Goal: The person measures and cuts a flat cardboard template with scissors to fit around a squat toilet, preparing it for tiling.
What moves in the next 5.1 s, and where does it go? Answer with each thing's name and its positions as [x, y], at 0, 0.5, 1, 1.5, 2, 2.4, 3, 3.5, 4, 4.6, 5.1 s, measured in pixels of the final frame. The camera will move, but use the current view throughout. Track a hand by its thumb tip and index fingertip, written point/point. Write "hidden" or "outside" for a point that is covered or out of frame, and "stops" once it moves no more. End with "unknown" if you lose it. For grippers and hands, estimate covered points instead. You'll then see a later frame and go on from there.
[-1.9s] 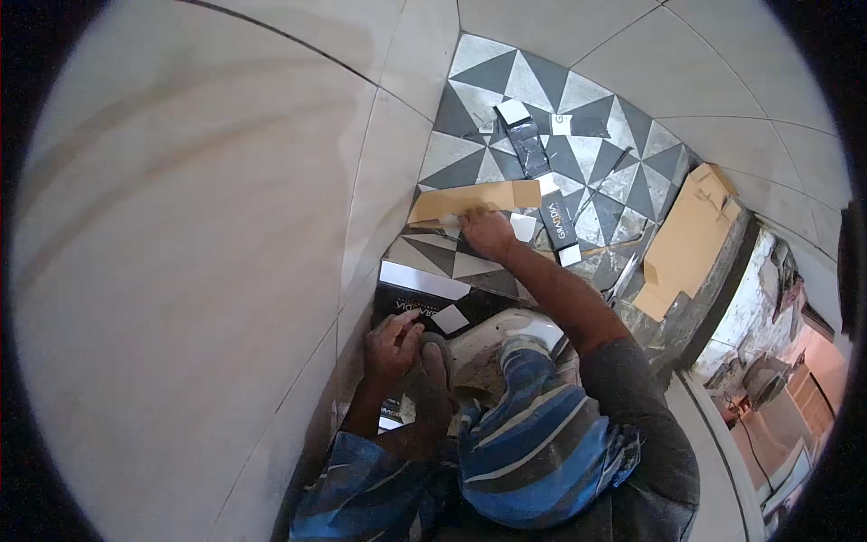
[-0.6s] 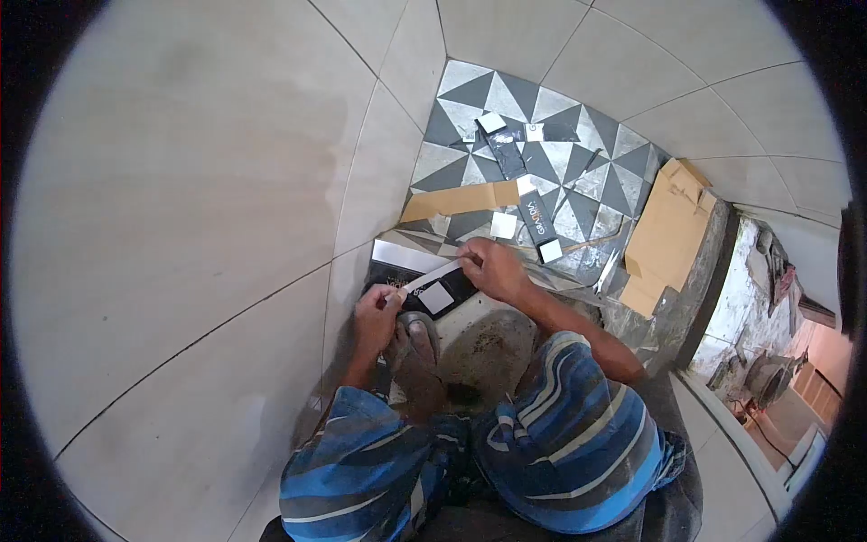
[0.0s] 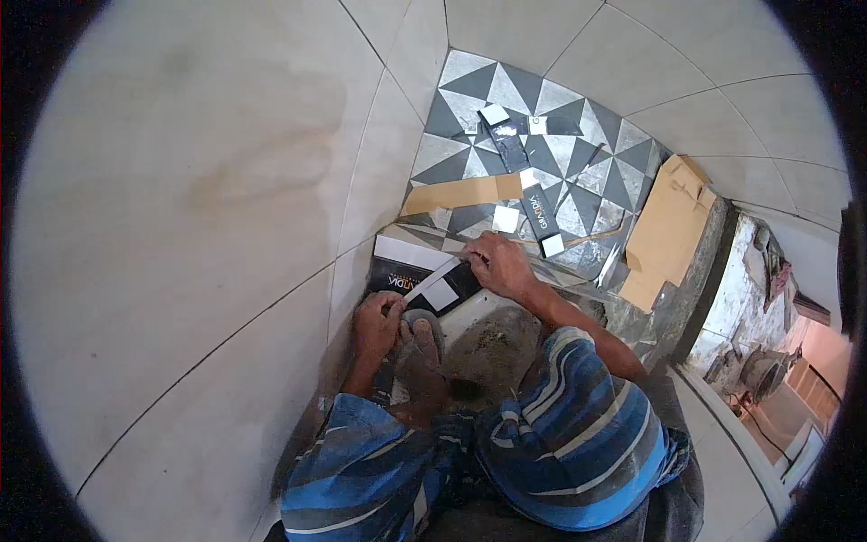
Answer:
narrow cardboard strip, white on one side: [431, 280] [431, 277] [460, 160] [443, 96] stops
small white cardboard square with brown back: [505, 218] [505, 218] [505, 218] [502, 218] [503, 228] [485, 273] [471, 273] [450, 276] stops
left hand: [403, 301]/[398, 301] [400, 297]/[397, 296] [415, 273]/[405, 251] [436, 296]/[434, 275] [428, 291]/[425, 271] [476, 272]/[479, 262] [446, 287]/[451, 287] [437, 277]/[435, 267] [440, 273]/[431, 269] [441, 273]/[431, 268] [443, 273]/[438, 260]
right hand: [476, 260]/[473, 254] [463, 263]/[470, 254] [510, 222]/[510, 226] [506, 232]/[509, 206] [514, 244]/[512, 228] [495, 286]/[486, 263] [485, 286]/[490, 280] [469, 291]/[480, 290] [474, 277]/[487, 271] [472, 270]/[477, 265] [473, 270]/[477, 265]

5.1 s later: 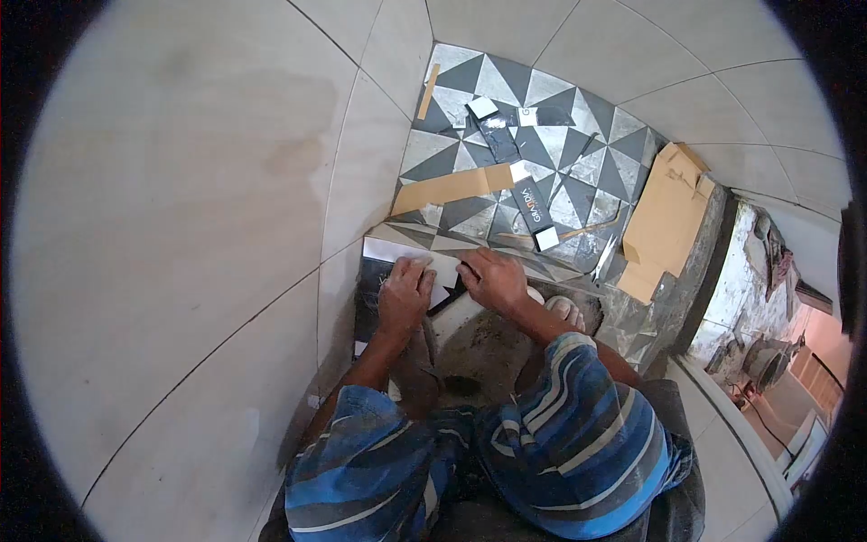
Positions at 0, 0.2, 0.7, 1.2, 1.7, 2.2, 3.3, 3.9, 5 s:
small translucent glue bottle: hidden hidden hidden hidden hidden hidden [629, 210] [608, 210] [515, 273]
left hand: [431, 272]/[426, 259] [433, 274]/[427, 260] [438, 277]/[431, 262] [436, 276]/[430, 260] [437, 275]/[430, 261] [436, 276]/[430, 261] [450, 283]/[440, 260] stops
right hand: [462, 269]/[467, 263] [463, 271]/[467, 263] [464, 271]/[469, 261] [464, 271]/[469, 261] [463, 271]/[466, 260] [464, 271]/[466, 260] [470, 271]/[474, 257] [596, 213]/[611, 203] [521, 286]/[519, 267]

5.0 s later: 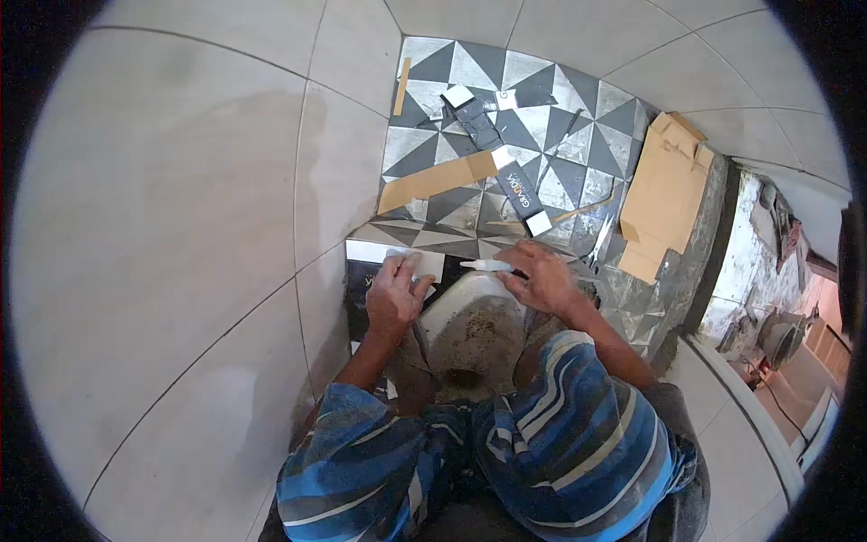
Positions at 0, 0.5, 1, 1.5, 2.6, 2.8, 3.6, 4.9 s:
small translucent glue bottle: [492, 266] [471, 268] [467, 272] [465, 270] [460, 285] [458, 286] [466, 271] [472, 257]
right hand: [505, 277]/[502, 257] [488, 278]/[487, 259] [476, 284]/[479, 264] [475, 282]/[480, 264] [471, 294]/[476, 280] [467, 296]/[475, 283] [474, 283]/[478, 261] [482, 270]/[483, 253]

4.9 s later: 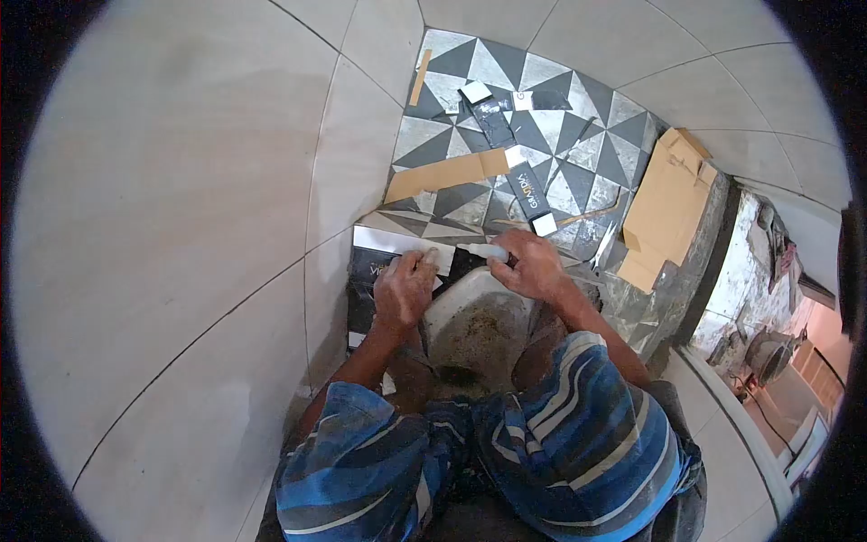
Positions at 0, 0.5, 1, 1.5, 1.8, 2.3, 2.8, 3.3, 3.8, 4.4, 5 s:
small translucent glue bottle: [489, 251] [492, 239] [491, 242] [487, 250] [490, 244] [488, 243] [463, 237] [419, 220] [404, 236] [399, 243] [404, 225]
left hand: [435, 273]/[431, 260] [430, 272]/[432, 258] [429, 273]/[430, 260] [432, 275]/[429, 260] [431, 276]/[429, 259] [431, 274]/[429, 257] [438, 294]/[430, 267] [458, 304]/[432, 272] [470, 312]/[437, 273] stops
right hand: [494, 266]/[495, 248] [497, 250]/[497, 232] [494, 255]/[495, 237] [490, 262]/[493, 246] [492, 256]/[495, 238] [492, 256]/[493, 239] [471, 243]/[472, 235] [423, 227]/[426, 223] [406, 250]/[409, 234] [402, 253]/[407, 237] [407, 236]/[412, 220]

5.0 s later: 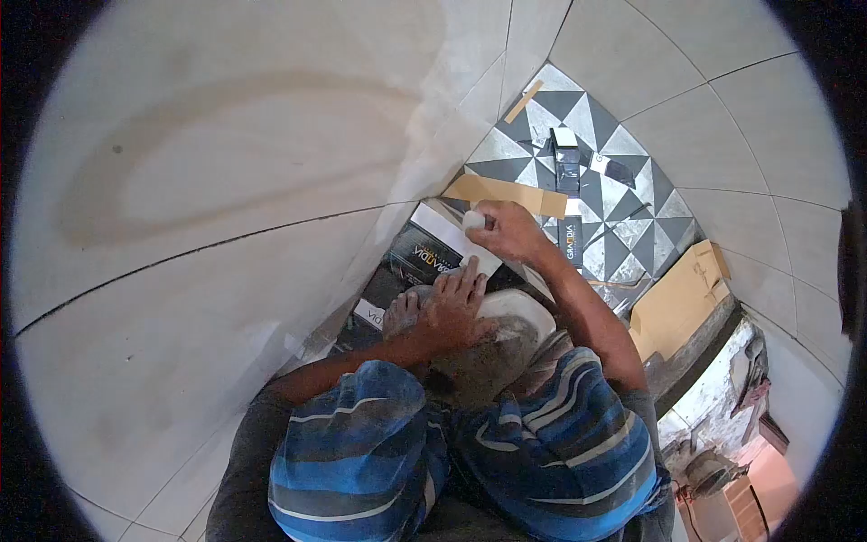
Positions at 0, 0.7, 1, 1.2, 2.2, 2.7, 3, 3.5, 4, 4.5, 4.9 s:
small translucent glue bottle: [473, 222] [477, 220] [472, 223] [470, 225] [479, 220] [483, 216] [477, 225] [481, 221] [482, 224] [486, 221] [495, 221]
right hand: [473, 233]/[481, 222] [478, 233]/[485, 225] [472, 237]/[481, 228] [472, 239]/[480, 231] [478, 236]/[485, 221] [483, 229]/[488, 218] [478, 236]/[486, 226] [483, 233]/[489, 222] [483, 236]/[487, 225] [486, 235]/[489, 221] [493, 227]/[493, 224]

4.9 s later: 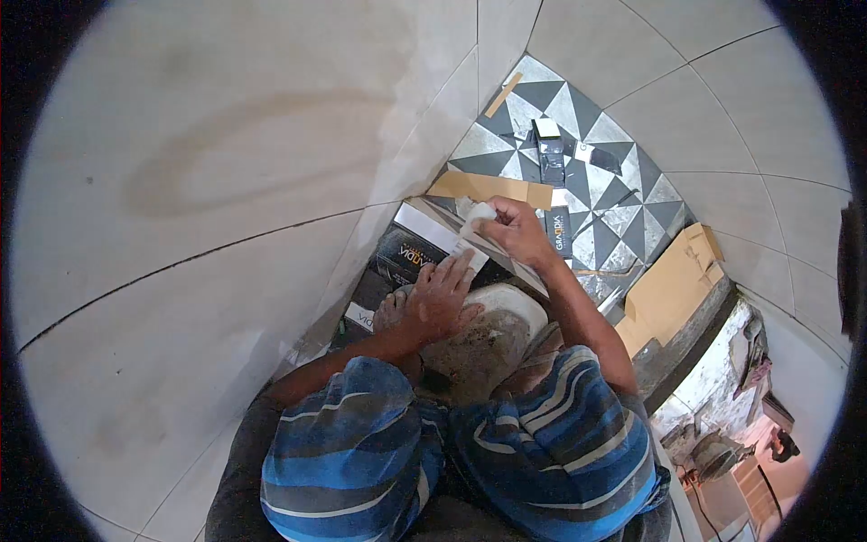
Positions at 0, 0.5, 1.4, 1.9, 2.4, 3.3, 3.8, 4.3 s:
small translucent glue bottle: [478, 217] [500, 230] [495, 282] [474, 286] [516, 273] [526, 223] stops
left hand: [479, 306]/[468, 269] [431, 267]/[426, 256] [435, 273]/[436, 264] [425, 266]/[423, 256] [426, 266]/[424, 253] [438, 266]/[429, 241] [449, 272]/[429, 266] [398, 289]/[391, 278]
right hand: [476, 223]/[476, 219] [504, 235]/[501, 232] [496, 289]/[498, 276] [481, 302]/[480, 284] [513, 283]/[516, 271] [529, 230]/[531, 216] [531, 235]/[531, 219] [543, 248]/[548, 239]

